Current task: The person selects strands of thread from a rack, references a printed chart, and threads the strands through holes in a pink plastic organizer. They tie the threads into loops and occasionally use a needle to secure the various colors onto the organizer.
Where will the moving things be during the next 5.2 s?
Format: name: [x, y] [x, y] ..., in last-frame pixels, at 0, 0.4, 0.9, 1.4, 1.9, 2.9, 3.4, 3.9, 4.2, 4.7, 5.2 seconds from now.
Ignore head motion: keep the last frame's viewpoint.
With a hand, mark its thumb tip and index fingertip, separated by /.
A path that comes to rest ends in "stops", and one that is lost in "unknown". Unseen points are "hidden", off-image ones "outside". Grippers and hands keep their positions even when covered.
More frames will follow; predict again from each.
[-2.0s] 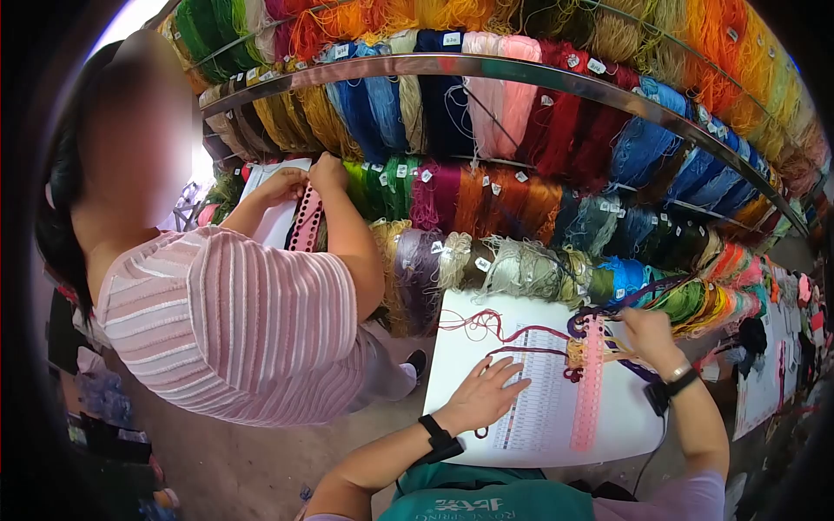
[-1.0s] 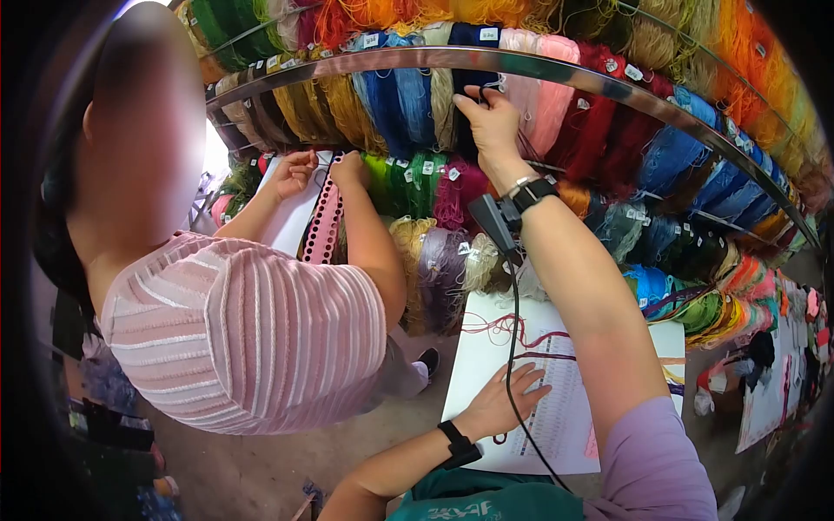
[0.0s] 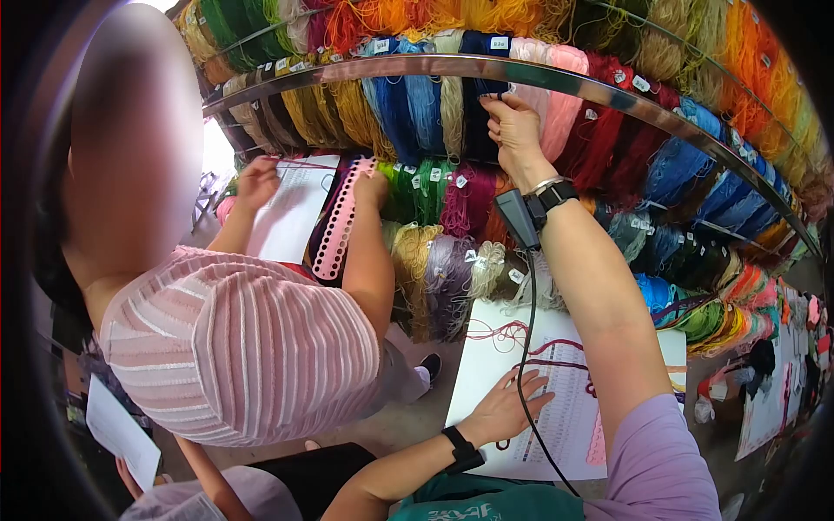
navy blue thread strands: hidden hidden [546, 205] [701, 387] [546, 143] [497, 102] [500, 105] [498, 106] [500, 108] [501, 107] [505, 102]
right hand: [481, 101]/[484, 98] [481, 95]/[478, 100] [555, 215]/[561, 218] [729, 378]/[725, 381] [528, 147]/[522, 141] [479, 104]/[484, 105] [485, 112]/[490, 112] [487, 106]/[488, 108] [490, 107]/[489, 109] [486, 107]/[486, 108] [492, 109]/[496, 108]

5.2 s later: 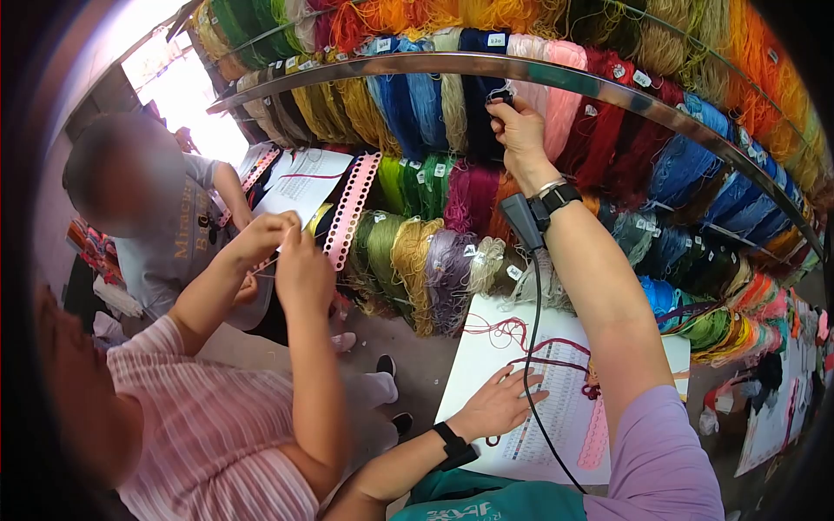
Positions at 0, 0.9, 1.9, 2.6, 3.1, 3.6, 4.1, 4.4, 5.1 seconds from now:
navy blue thread strands: [502, 98] [507, 107] [533, 173] [707, 490] [708, 427] [658, 449] [660, 471] [673, 444] [675, 405]
left hand: [528, 413]/[546, 392] [529, 413]/[547, 392] [528, 411]/[547, 392] [530, 411]/[551, 396] [564, 408]/[576, 398] [649, 463]/[652, 456] [661, 478]/[659, 482] [737, 500]/[751, 471] [697, 427]/[687, 426]
right hand: [489, 105]/[493, 105] [499, 108]/[498, 107] [538, 182]/[533, 183] [748, 489]/[745, 489] [723, 428]/[721, 427] [664, 452]/[661, 450] [640, 476]/[636, 465] [661, 445]/[659, 439] [729, 387]/[725, 383]

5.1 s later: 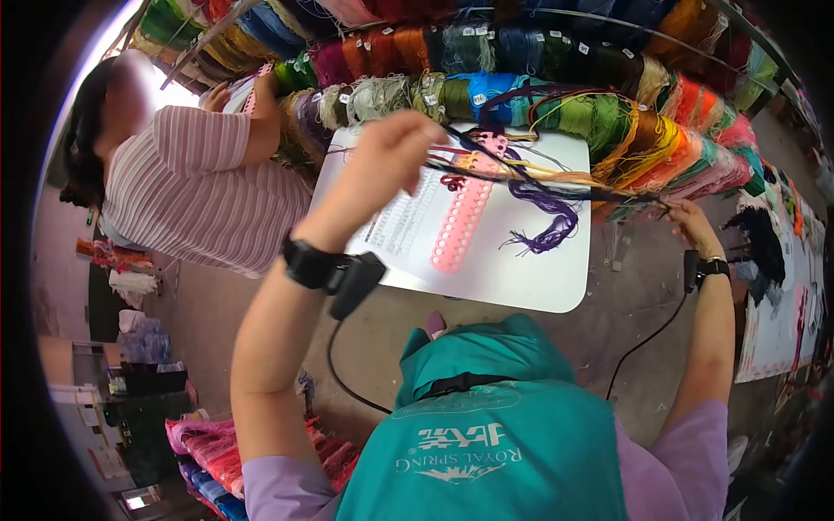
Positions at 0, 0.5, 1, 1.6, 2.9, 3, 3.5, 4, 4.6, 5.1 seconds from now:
pink plastic thread organizer: [469, 202] [469, 202] [477, 194] [482, 216] stops
navy blue thread strands: [528, 182] [547, 221] [476, 211] [467, 192] [479, 202] [477, 204] [475, 215] [484, 211] [487, 215] [449, 204]
left hand: [435, 135]/[438, 145] [553, 237]/[555, 221] [456, 203]/[456, 190] [452, 197]/[460, 197] [455, 190]/[464, 194] [460, 191]/[468, 196] [458, 198]/[457, 209] [458, 207]/[466, 209] [465, 206]/[472, 207] [435, 198]/[438, 204]
right hand: [673, 209]/[668, 207] [532, 223]/[529, 142] [457, 215]/[464, 190] [472, 191]/[475, 191] [468, 209]/[473, 180] [465, 211]/[469, 182] [462, 210]/[465, 204] [473, 205]/[478, 203] [474, 208]/[478, 207] [466, 211]/[473, 203]

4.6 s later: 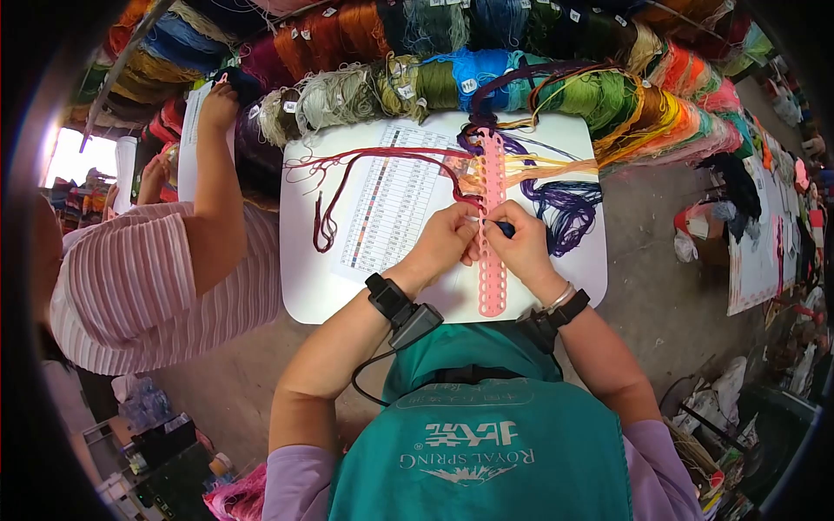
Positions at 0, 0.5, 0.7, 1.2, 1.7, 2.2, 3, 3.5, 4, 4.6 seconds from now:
navy blue thread strands: [504, 229] [454, 221] [454, 220] [471, 217] [475, 226] [373, 218] [393, 213] [402, 214] [402, 215] [395, 229]
left hand: [477, 223]/[483, 220] [436, 217]/[440, 221] [441, 211]/[445, 222] [467, 216]/[473, 233] [469, 231]/[475, 219] [287, 216]/[289, 223] [421, 242]/[409, 232] [426, 243]/[419, 228] [431, 242]/[424, 235] [370, 247]/[368, 241]
right hand: [488, 224]/[492, 222] [477, 228]/[483, 216] [475, 225]/[483, 213] [471, 220]/[482, 213] [475, 225]/[478, 212] [472, 224]/[474, 213] [565, 191]/[564, 183] [484, 238]/[484, 224] [483, 237]/[486, 228] [479, 248]/[480, 226]

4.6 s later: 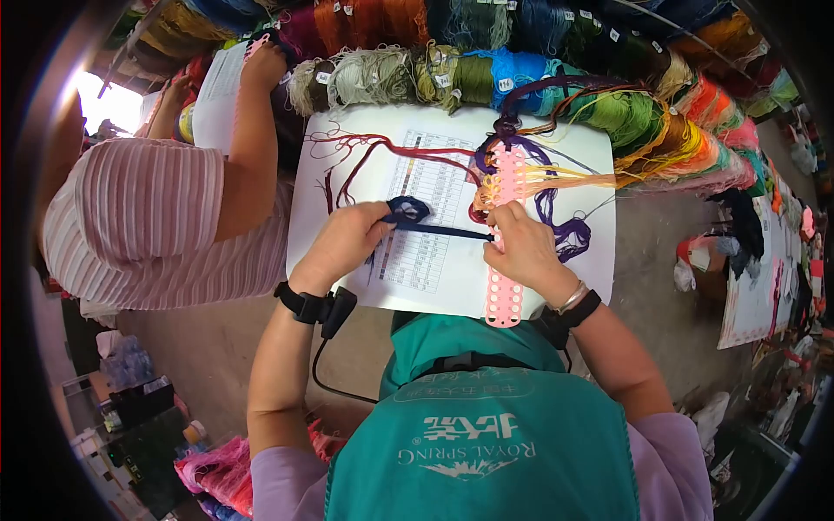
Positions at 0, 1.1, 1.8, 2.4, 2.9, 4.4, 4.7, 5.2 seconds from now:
pink plastic thread organizer: [507, 234] [519, 221] [521, 212] [511, 210] [524, 210] [472, 184] stops
navy blue thread strands: [410, 215] [437, 206] [423, 138] stops
left hand: [387, 228]/[385, 221] [392, 198]/[398, 187] [396, 233]/[406, 213] [421, 254]/[423, 211] [426, 251]/[428, 206] [293, 40]/[290, 40] [289, 41]/[288, 44] [285, 35]/[289, 36]
right hand: [494, 244]/[497, 223] [523, 259]/[541, 215] [515, 243]/[537, 203] [483, 232]/[485, 189] [521, 237]/[543, 199] [487, 209]/[490, 191] stops

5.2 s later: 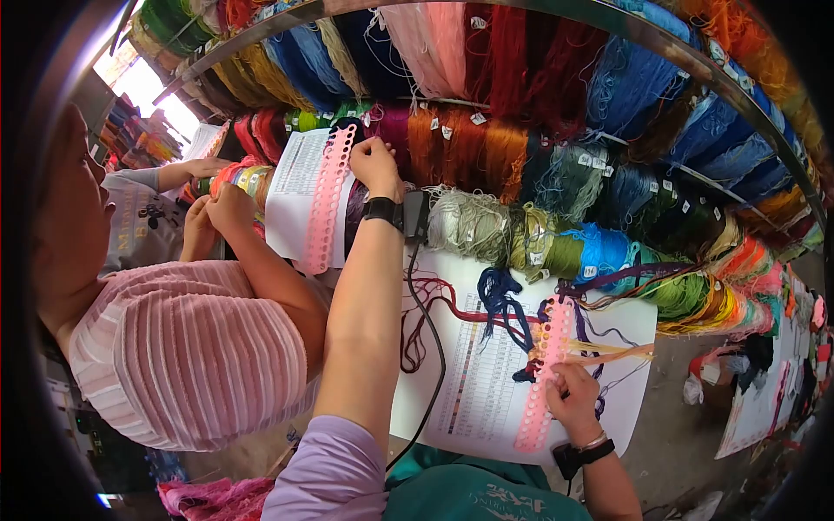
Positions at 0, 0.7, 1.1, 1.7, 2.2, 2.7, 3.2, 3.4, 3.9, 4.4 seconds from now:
pink plastic thread organizer: [546, 373] [547, 375] [547, 376] [549, 374] [547, 377] [549, 386] [559, 392] stops
magenta thread strands: hidden [378, 131] [377, 132] [378, 135] [379, 153] [389, 286] [418, 348] [434, 331] [676, 413] [724, 437]
left hand: [374, 137]/[377, 139] [387, 137]/[379, 134] [383, 138]/[382, 140] [377, 141]/[381, 145] [373, 154]/[380, 157] [397, 400]/[401, 398] [436, 458]/[441, 454] [443, 457]/[446, 451] [513, 441]/[519, 430] [563, 423]/[564, 416]
right hand: [551, 384]/[556, 370] [551, 384]/[556, 372] [552, 384]/[557, 373] [552, 384]/[557, 372] [552, 385]/[556, 375] [554, 384]/[556, 379] [425, 328]/[416, 329] [439, 322]/[430, 324] [727, 399]/[725, 397] [762, 432]/[760, 430]

